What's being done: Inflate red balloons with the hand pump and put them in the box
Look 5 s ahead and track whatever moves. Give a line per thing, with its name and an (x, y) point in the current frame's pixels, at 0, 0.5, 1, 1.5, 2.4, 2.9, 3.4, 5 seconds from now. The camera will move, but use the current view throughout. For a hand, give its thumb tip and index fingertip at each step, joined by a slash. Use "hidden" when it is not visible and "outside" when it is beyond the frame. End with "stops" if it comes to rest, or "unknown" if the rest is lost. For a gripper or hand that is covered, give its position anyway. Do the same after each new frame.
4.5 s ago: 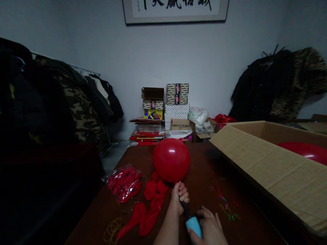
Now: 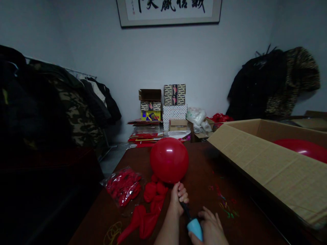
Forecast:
blue and black hand pump: (192, 223) (193, 227) (195, 230) (193, 226) (196, 232) (196, 233) (192, 224) (195, 232)
right hand: (194, 233)/(196, 226) (202, 239)/(200, 238) unknown

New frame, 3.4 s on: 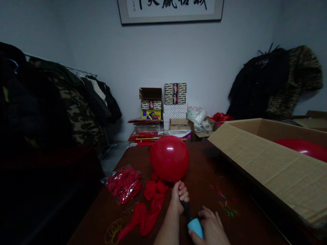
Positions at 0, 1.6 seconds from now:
blue and black hand pump: (192, 222) (195, 230)
right hand: (194, 231)/(196, 223) (201, 243)/(202, 241)

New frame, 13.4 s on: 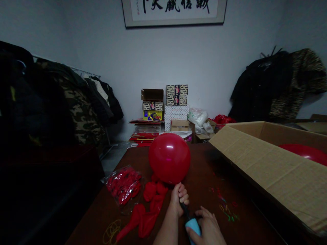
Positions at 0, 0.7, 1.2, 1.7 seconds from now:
blue and black hand pump: (190, 222) (193, 229) stops
right hand: (191, 228)/(194, 226) (201, 239)/(199, 241) unknown

